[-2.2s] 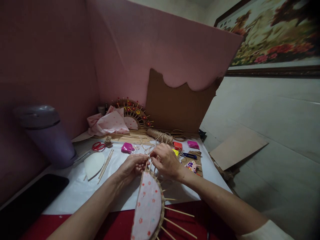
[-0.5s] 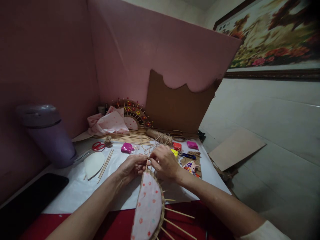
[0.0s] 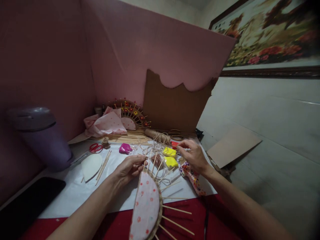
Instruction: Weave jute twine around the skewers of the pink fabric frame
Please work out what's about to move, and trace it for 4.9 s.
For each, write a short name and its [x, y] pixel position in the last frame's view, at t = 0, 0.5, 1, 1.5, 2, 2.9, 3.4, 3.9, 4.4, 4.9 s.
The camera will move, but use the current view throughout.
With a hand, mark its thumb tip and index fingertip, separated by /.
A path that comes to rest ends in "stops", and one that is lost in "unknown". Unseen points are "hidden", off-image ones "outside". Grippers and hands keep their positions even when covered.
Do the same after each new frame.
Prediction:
floral-patterned glue gun: [187, 169] [190, 170] [205, 163] [182, 159] [162, 160] [164, 161] [161, 164] [160, 163] [156, 161] [157, 164]
left hand: [147, 158]/[146, 160] [148, 160]/[145, 161] [148, 161]/[147, 161] [148, 160]/[145, 161] [147, 161]/[146, 159] [147, 164]/[146, 161] stops
right hand: [178, 146]/[178, 149] [191, 176]/[193, 171] [207, 170]/[205, 164] [176, 163]/[180, 178] [160, 163]/[162, 173] [160, 166]/[165, 178] [163, 170]/[160, 171] [161, 169]/[160, 173] [157, 165]/[167, 172] [164, 169]/[157, 162]

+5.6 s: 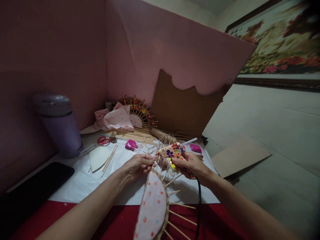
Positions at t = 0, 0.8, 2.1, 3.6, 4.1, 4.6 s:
floral-patterned glue gun: [174, 152] [172, 156] [171, 158] [171, 159] [184, 150] [215, 170]
right hand: [172, 157]/[178, 165] [170, 162]/[177, 166] [167, 165]/[178, 180] [167, 165]/[179, 180] [178, 157]/[184, 170] [206, 173]/[208, 180]

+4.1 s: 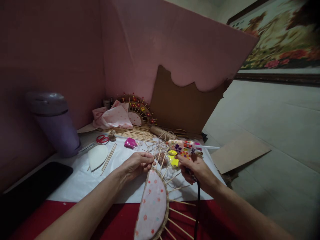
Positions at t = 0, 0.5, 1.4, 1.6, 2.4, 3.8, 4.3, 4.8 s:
floral-patterned glue gun: [183, 148] [214, 167] [197, 169] [197, 166] stops
right hand: [178, 155]/[184, 167] [206, 170]/[208, 177] [198, 175]/[202, 168] [192, 166]/[191, 164] [160, 157]/[158, 158] [157, 156]/[157, 156] [161, 153]/[158, 153] [159, 157]/[158, 156]

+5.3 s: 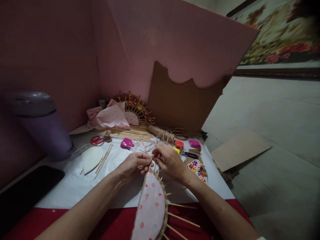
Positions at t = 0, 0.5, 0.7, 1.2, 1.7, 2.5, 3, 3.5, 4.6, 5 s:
left hand: [153, 162]/[152, 161] [152, 157]/[151, 162] [152, 156]/[151, 162] [152, 156]/[151, 162] [152, 156]/[151, 161] [151, 158]/[152, 160] stops

